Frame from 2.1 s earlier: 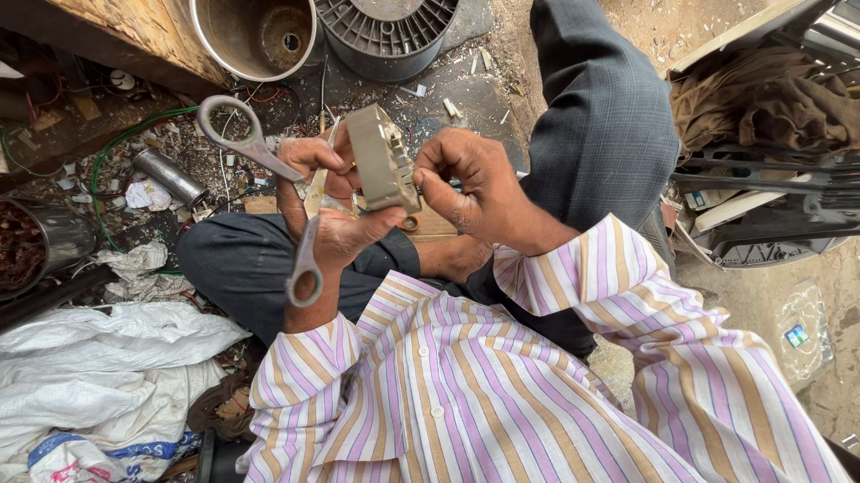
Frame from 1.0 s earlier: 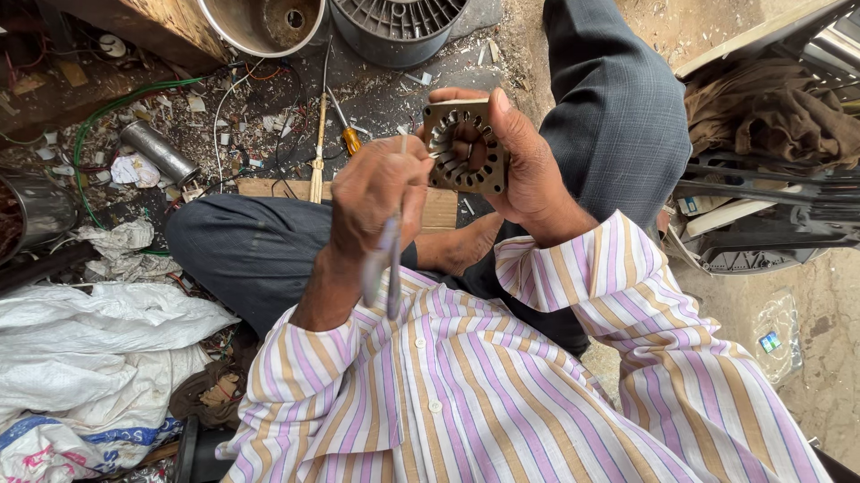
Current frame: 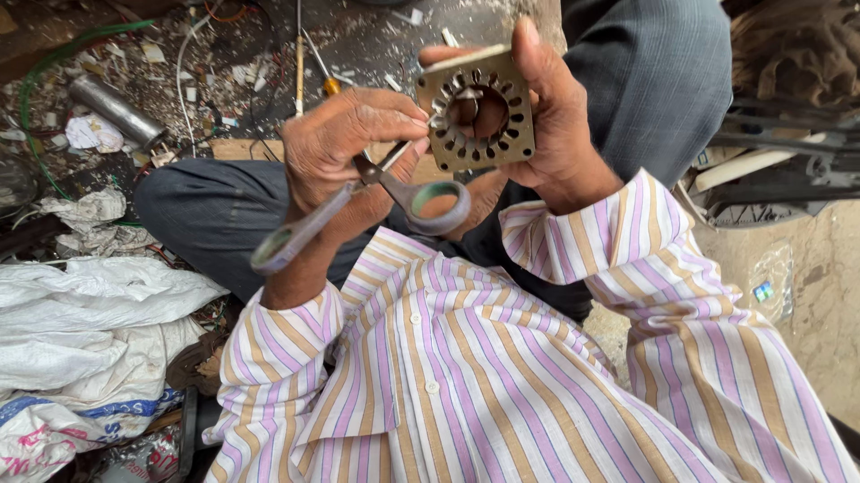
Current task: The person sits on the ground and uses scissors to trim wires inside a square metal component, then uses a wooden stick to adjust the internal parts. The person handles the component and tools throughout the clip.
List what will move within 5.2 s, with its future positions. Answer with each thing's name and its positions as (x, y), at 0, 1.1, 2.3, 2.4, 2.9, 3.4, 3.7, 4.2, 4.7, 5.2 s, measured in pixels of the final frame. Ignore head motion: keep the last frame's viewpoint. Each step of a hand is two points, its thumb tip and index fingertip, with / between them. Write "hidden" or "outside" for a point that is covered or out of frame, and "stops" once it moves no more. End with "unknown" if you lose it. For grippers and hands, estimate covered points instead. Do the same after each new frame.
grey-handled scissors: (368, 177) (396, 140) (335, 144) (353, 174) (366, 159) (372, 151) (364, 149) (368, 151) (384, 149) (325, 136)
square slotted metal stator core: (477, 110) (467, 104) (494, 104) (495, 107) (489, 110) (493, 111) (490, 113) (495, 108) (490, 110) (486, 118)
left hand: (430, 144)/(421, 128) (426, 131)/(408, 127) (384, 136)/(377, 134) (401, 158)/(395, 162) (418, 146)/(403, 140) (419, 140)/(401, 135) (406, 137)/(394, 133) (417, 139)/(396, 135) (426, 141)/(412, 133) (366, 129)/(367, 129)
right hand: (534, 33)/(436, 71) (507, 48)/(437, 56) (534, 19)/(435, 76) (538, 17)/(440, 75) (533, 26)/(439, 79) (542, 28)/(439, 74) (542, 33)/(454, 69) (546, 23)/(442, 64) (538, 26)/(443, 69) (529, 43)/(446, 76)

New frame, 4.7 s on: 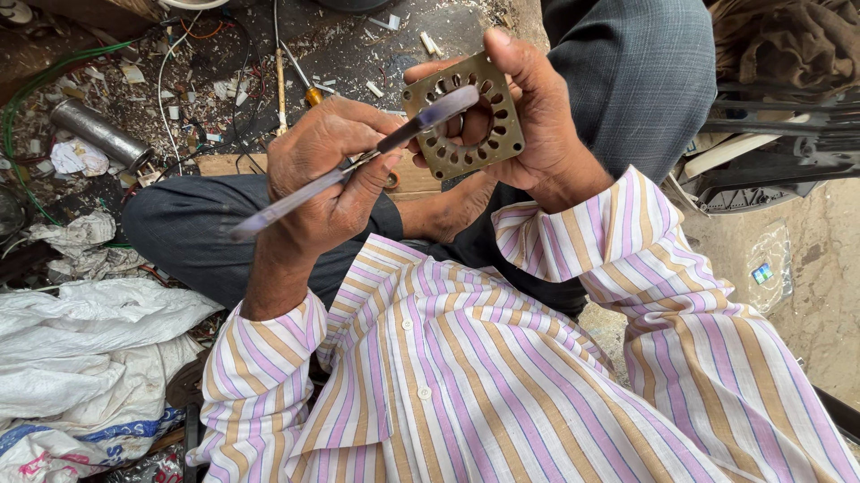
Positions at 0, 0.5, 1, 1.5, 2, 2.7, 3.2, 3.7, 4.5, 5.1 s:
grey-handled scissors: (359, 162) (296, 154) (410, 163) (288, 144) (302, 153) (373, 218) (283, 142) (380, 163) (339, 197) (361, 180)
square slotted metal stator core: (464, 117) (460, 125) (438, 113) (358, 93) (385, 89) (432, 116) (441, 107) (436, 97) (478, 113) (475, 119)
left hand: (400, 152)/(385, 145) (336, 145)/(338, 144) (460, 174)/(420, 147) (346, 157)/(330, 154) (384, 158)/(359, 64) (398, 150)/(373, 168) (333, 118)/(299, 130) (464, 151)/(427, 126) (414, 170)/(388, 160) (428, 152)/(405, 151)
right hand: (503, 33)/(416, 80) (494, 50)/(419, 87) (457, 48)/(406, 91) (406, 127)/(411, 80) (402, 140)/(401, 93) (462, 104)/(433, 86) (474, 90)/(442, 74) (504, 58)/(432, 68) (537, 49)/(435, 84) (533, 61)/(438, 77)

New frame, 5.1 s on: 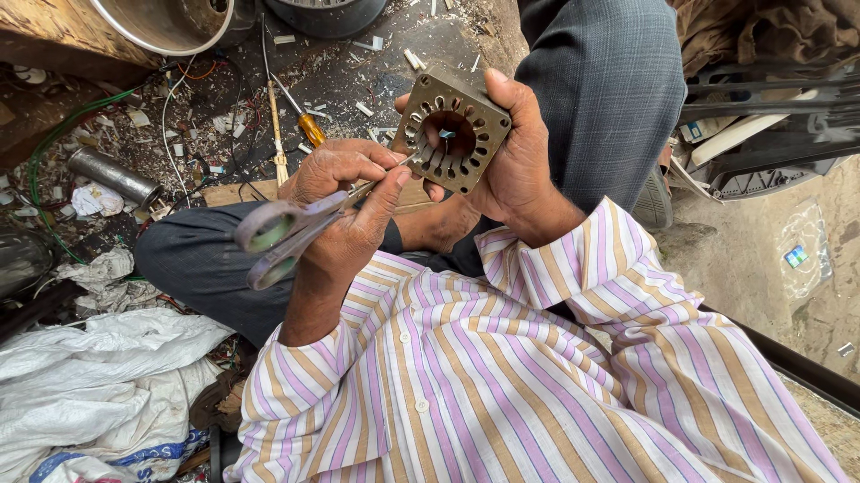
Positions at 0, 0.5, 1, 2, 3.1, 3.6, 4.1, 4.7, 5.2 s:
grey-handled scissors: (341, 204) (344, 208) (351, 212) (362, 212) (355, 207) (360, 206) (390, 189) (390, 199) (378, 196)
square slotted metal stator core: (451, 133) (458, 126) (458, 125) (461, 123) (460, 125) (460, 123) (445, 131) (436, 126) (431, 135)
left hand: (406, 170)/(381, 172) (406, 171)/(382, 175) (414, 177)/(390, 178) (419, 177)/(394, 179) (419, 174)/(393, 173) (420, 168)/(395, 169) (432, 173)/(410, 165) (432, 168)/(409, 169) (393, 173)/(397, 170)
right hand: (501, 72)/(412, 96) (516, 61)/(413, 103) (528, 64)/(419, 95) (524, 66)/(453, 73) (523, 68)/(437, 77) (519, 66)/(416, 101) (503, 97)/(416, 102) (483, 85)/(424, 112) (471, 92)/(424, 115)

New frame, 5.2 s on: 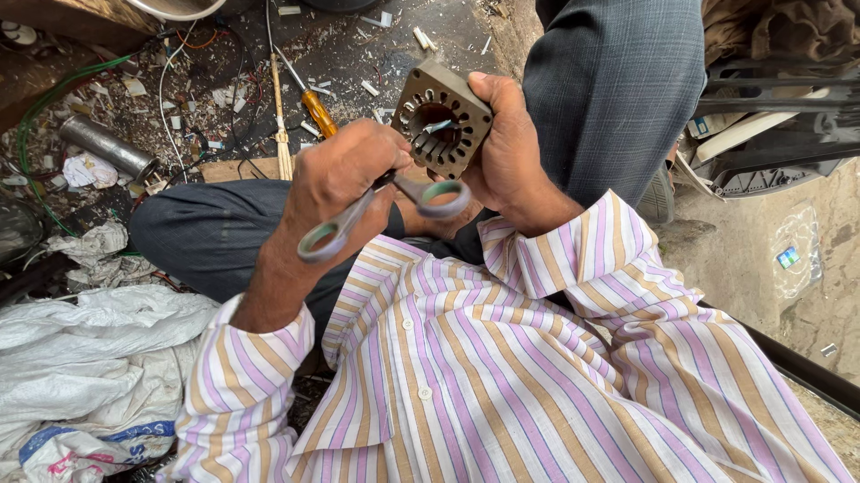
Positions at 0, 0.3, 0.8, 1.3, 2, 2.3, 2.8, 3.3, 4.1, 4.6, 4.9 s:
grey-handled scissors: (386, 181) (406, 206) (386, 182) (292, 159) (345, 141) (309, 153) (307, 149) (323, 200) (351, 189) (355, 180) (355, 187)
square slotted metal stator core: (442, 119) (441, 117) (444, 115) (443, 112) (412, 112) (404, 120) (450, 139) (477, 129) (470, 138) (468, 138) (465, 144)
left hand: (402, 157)/(407, 154) (416, 162)/(409, 170) (413, 161)/(401, 164) (321, 116)/(339, 94) (439, 163)/(369, 113) (421, 186)/(337, 117) (369, 152)/(342, 94) (379, 183)/(367, 163) (411, 172)/(400, 160) (414, 165)/(398, 156) (408, 165)/(395, 158)
right hand: (486, 76)/(435, 98) (487, 72)/(430, 94) (484, 66)/(419, 102) (485, 65)/(419, 90) (474, 73)/(407, 100) (419, 127)/(413, 103) (506, 55)/(401, 102) (556, 36)/(430, 100) (545, 47)/(435, 98) (536, 56)/(432, 86) (518, 65)/(431, 97)

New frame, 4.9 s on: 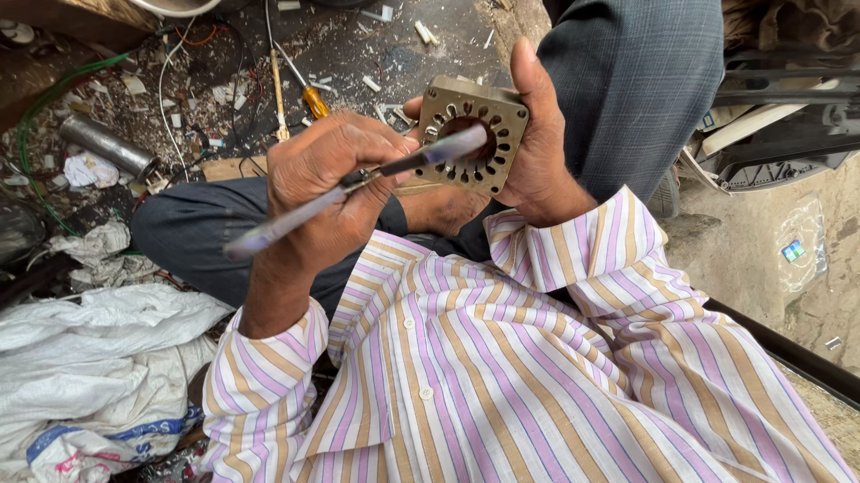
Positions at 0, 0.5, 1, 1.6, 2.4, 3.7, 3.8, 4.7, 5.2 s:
grey-handled scissors: (357, 181) (355, 177) (344, 184) (382, 172) (382, 175) (348, 189) (346, 186) (337, 173) (395, 193)
square slotted metal stator core: (470, 136) (475, 130) (475, 135) (468, 133) (474, 125) (470, 135) (470, 136) (476, 133) (444, 113)
left hand: (411, 158)/(398, 151) (415, 162)/(398, 153) (409, 172)/(394, 159) (412, 163)/(405, 153) (419, 154)/(410, 146) (397, 166)/(377, 161) (393, 159)/(377, 157) (391, 155)/(384, 145) (466, 167)/(410, 130)
right hand: (525, 53)/(435, 87) (535, 74)/(477, 61) (523, 115)/(507, 63) (517, 102)/(481, 94) (529, 50)/(438, 79) (520, 59)/(430, 98) (520, 57)/(430, 94) (513, 60)/(438, 76) (497, 64)/(436, 67)

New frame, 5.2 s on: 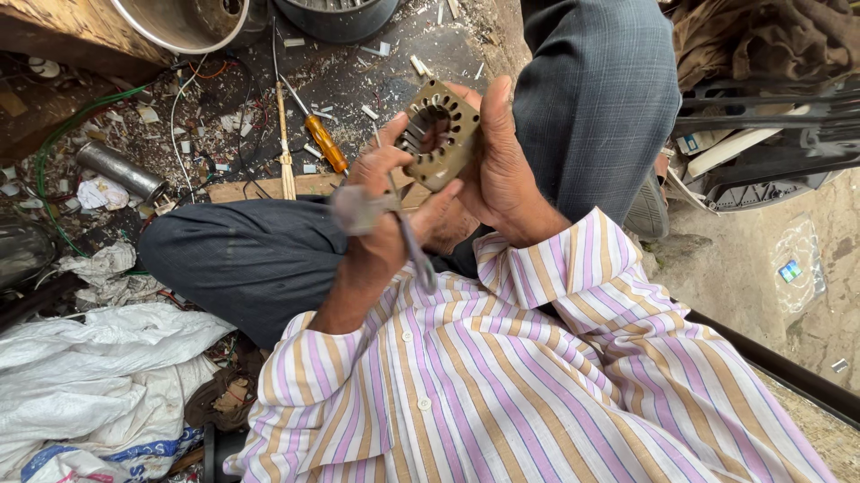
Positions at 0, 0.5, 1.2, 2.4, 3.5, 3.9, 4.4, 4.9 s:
grey-handled scissors: (392, 208) (297, 156) (339, 231) (375, 177) (371, 179) (400, 170) (305, 166) (301, 228)
square slotted metal stator core: (438, 134) (397, 166) (445, 132) (441, 142) (442, 130) (430, 134) (372, 127) (461, 148)
left hand: (459, 183)/(406, 150) (349, 145)/(356, 158) (387, 196)/(377, 180) (416, 158)/(405, 170) (415, 158)/(410, 156) (470, 187)/(401, 110) (408, 185)/(333, 119) (358, 205)/(362, 163)
right hand: (486, 90)/(430, 93) (463, 100)/(385, 143) (501, 86)/(409, 92) (471, 115)/(417, 97) (485, 93)/(420, 85) (454, 120)/(422, 88) (441, 109)/(439, 77) (522, 91)/(406, 116)

